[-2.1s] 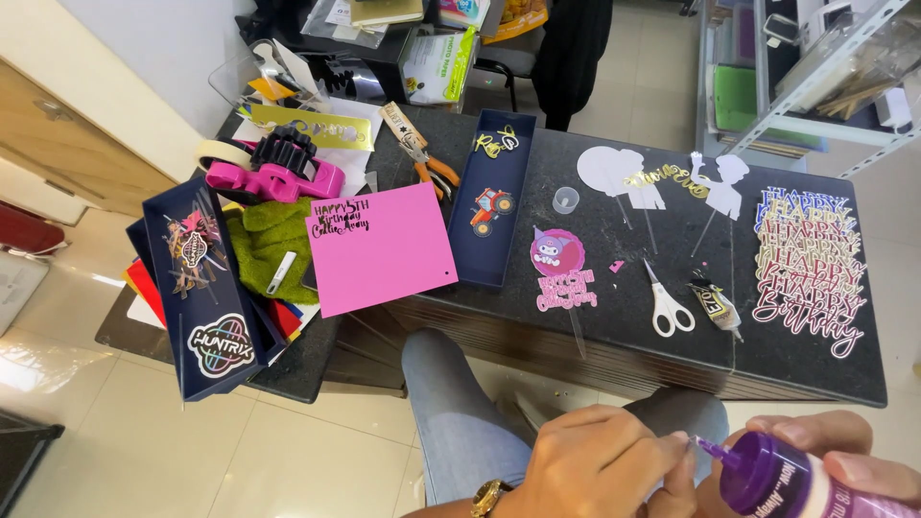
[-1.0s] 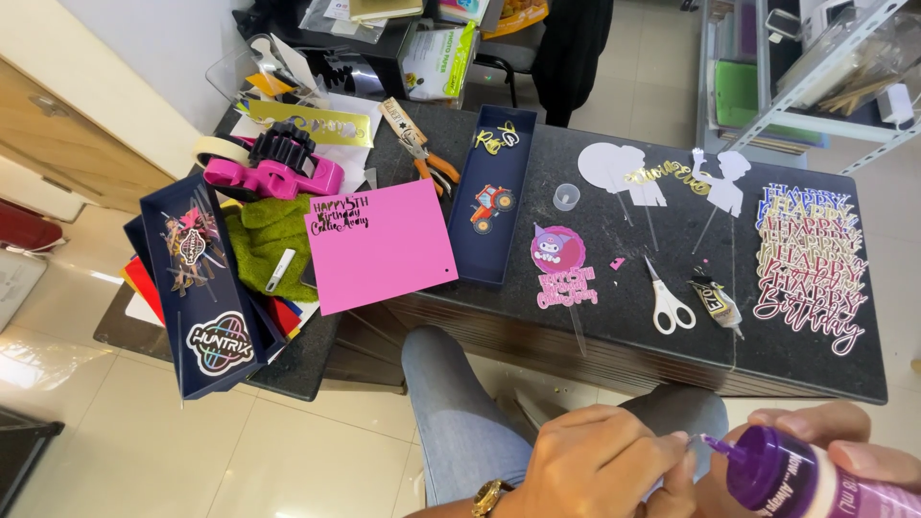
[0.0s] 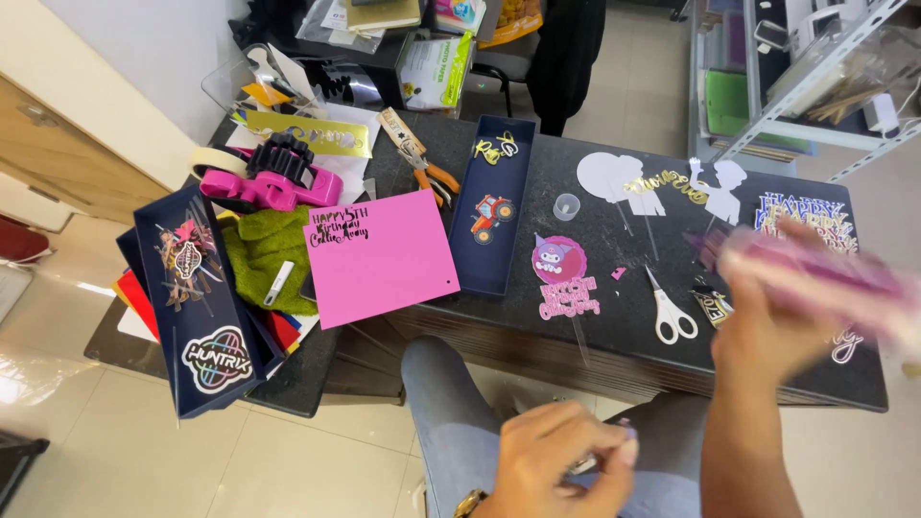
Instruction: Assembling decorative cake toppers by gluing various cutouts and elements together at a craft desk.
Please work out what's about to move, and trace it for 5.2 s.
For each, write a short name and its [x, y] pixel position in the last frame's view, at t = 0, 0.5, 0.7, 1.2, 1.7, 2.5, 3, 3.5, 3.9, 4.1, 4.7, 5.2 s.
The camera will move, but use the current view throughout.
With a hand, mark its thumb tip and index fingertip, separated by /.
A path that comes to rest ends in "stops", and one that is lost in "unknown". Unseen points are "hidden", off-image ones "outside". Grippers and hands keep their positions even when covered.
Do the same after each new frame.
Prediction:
purple glue bottle: [806, 276] [603, 168] [599, 168] [583, 183] [571, 183] [571, 183] [571, 183] hidden hidden hidden hidden hidden
purple tweezers: hidden hidden [475, 411] [469, 374] [528, 380] [587, 313] [579, 306] stops
left hand: [632, 437]/[625, 454] [486, 376]/[486, 396] [475, 360]/[476, 382] [463, 345]/[469, 359] [503, 361]/[515, 371] [543, 305]/[544, 293] [548, 295]/[547, 287] stops
right hand: [754, 243]/[789, 244] [577, 176]/[604, 160] [572, 179]/[601, 159] [556, 201]/[587, 183] [543, 343]/[531, 361] [599, 314]/[595, 313] [587, 307]/[586, 302] [589, 301]/[587, 297] stops

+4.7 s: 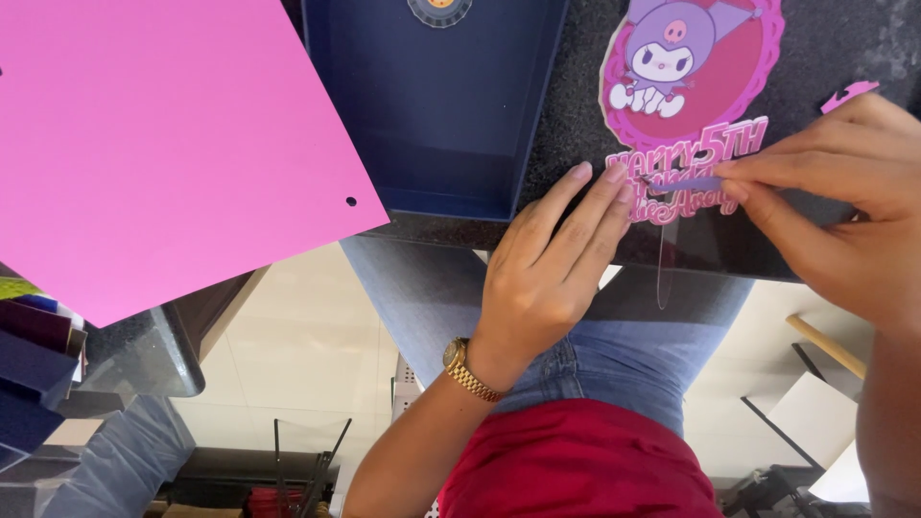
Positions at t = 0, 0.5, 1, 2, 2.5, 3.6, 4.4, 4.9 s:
purple tweezers: [699, 184] [698, 186] [697, 188] [718, 281] [681, 265] stops
right hand: [729, 167]/[719, 169] [725, 172]/[717, 170] [723, 174]/[717, 169] [695, 210]/[681, 191] [666, 215]/[645, 179] [662, 216]/[639, 178] [669, 228]/[649, 182] [667, 224]/[646, 180]

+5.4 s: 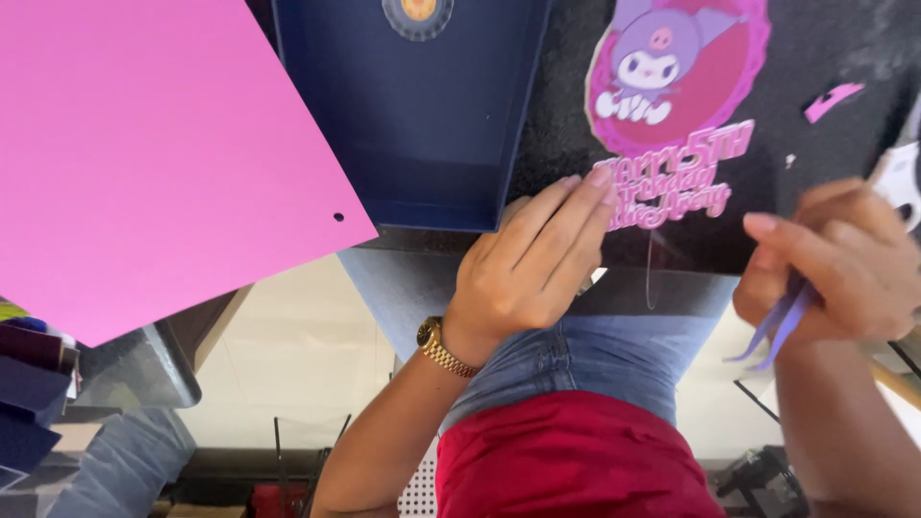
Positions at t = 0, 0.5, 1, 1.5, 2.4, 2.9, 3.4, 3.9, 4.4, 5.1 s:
purple tweezers: [781, 319] [778, 380] [816, 355] [800, 307] [882, 205] stops
small pink paper scrap: [832, 101] [832, 101] [832, 101] [832, 101] [499, 325] [351, 424] [261, 432] outside [248, 501] [183, 378]
left hand: [600, 225]/[615, 200] [617, 234]/[634, 204] [619, 252]/[652, 225] [547, 344]/[561, 328] [834, 108]/[837, 123] [358, 453]/[347, 450] [262, 457]/[254, 467] outside outside [170, 428]/[144, 408]
right hand: [762, 247]/[742, 220] [784, 313]/[756, 296] [815, 336]/[834, 320] [794, 320]/[824, 296] [892, 321]/[890, 322] [446, 152]/[429, 113] unknown

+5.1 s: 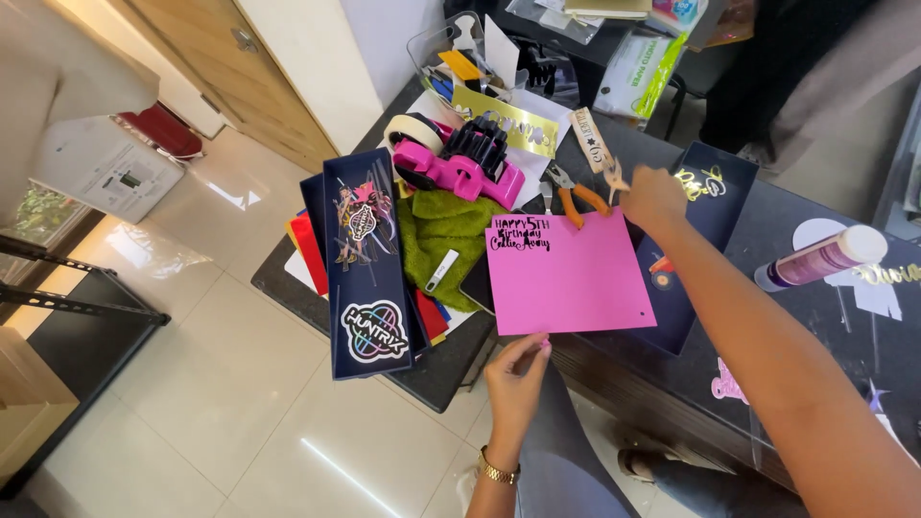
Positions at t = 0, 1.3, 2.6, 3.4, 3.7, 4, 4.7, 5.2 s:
small pink paper scrap: [545, 341] outside outside hidden hidden hidden [797, 392] [689, 348]
metal hole punch: [616, 180] outside outside [785, 424] [774, 416] [780, 414] [828, 410] [722, 361]
left hand: [546, 348]/[546, 334] outside outside [693, 352]/[705, 379] [689, 351]/[699, 373] [694, 349]/[710, 370] [767, 382]/[792, 358] [680, 346]/[687, 342]
right hand: [629, 193]/[638, 193] outside outside [835, 417]/[836, 441] [823, 408]/[824, 432] [834, 408]/[835, 435] [850, 428]/[878, 441] [743, 382]/[763, 378]

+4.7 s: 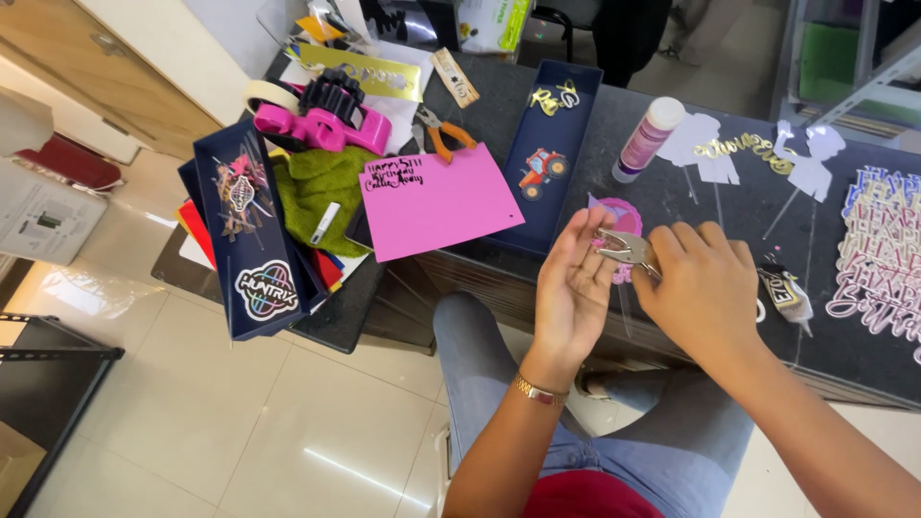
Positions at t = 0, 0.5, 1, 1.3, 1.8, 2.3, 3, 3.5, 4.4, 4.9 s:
small pink paper scrap: [597, 239] [524, 230] [446, 240] [422, 242] [366, 295] [384, 327] [391, 310] [441, 235] outside hidden
metal hole punch: [629, 250] [554, 235] [479, 237] [517, 199] [469, 205] [349, 12] [460, 97] [457, 115] stops
pink cardstock sheet with cut-out lettering: [440, 200] [440, 200] [440, 200] [440, 200] [417, 173] outside [248, 44] stops
left hand: [565, 234]/[585, 210] [511, 228]/[520, 224] [436, 241]/[441, 234] [407, 248]/[418, 244] [353, 301]/[363, 291] [371, 331]/[380, 325] [376, 313]/[385, 304] [432, 241]/[448, 231] [551, 312]/[541, 346] unknown
right hand: [646, 260]/[663, 264] [571, 248]/[584, 240] [497, 237]/[507, 228] [525, 207]/[536, 204] [481, 185]/[466, 179] outside [463, 116]/[471, 93] [436, 243]/[429, 229] outside [716, 454]/[719, 452]

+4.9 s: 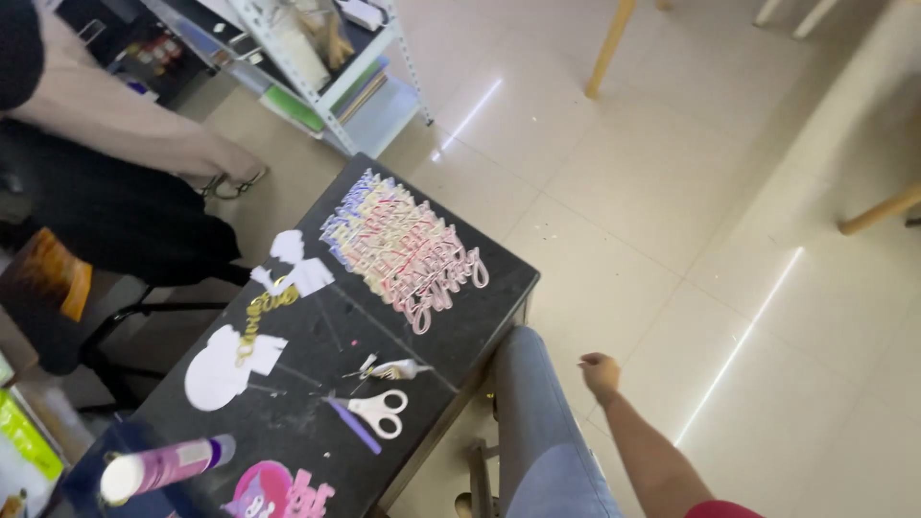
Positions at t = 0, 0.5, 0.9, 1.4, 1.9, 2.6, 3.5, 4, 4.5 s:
purple tweezers: [354, 424] [354, 424] [354, 424] [354, 424] [354, 424] [354, 424] [343, 424] [345, 446] outside
right hand: [586, 361]/[585, 355] [577, 339]/[577, 342] [578, 284]/[577, 287] [452, 326]/[454, 329] outside outside [365, 422]/[374, 412] [364, 428]/[353, 428] outside

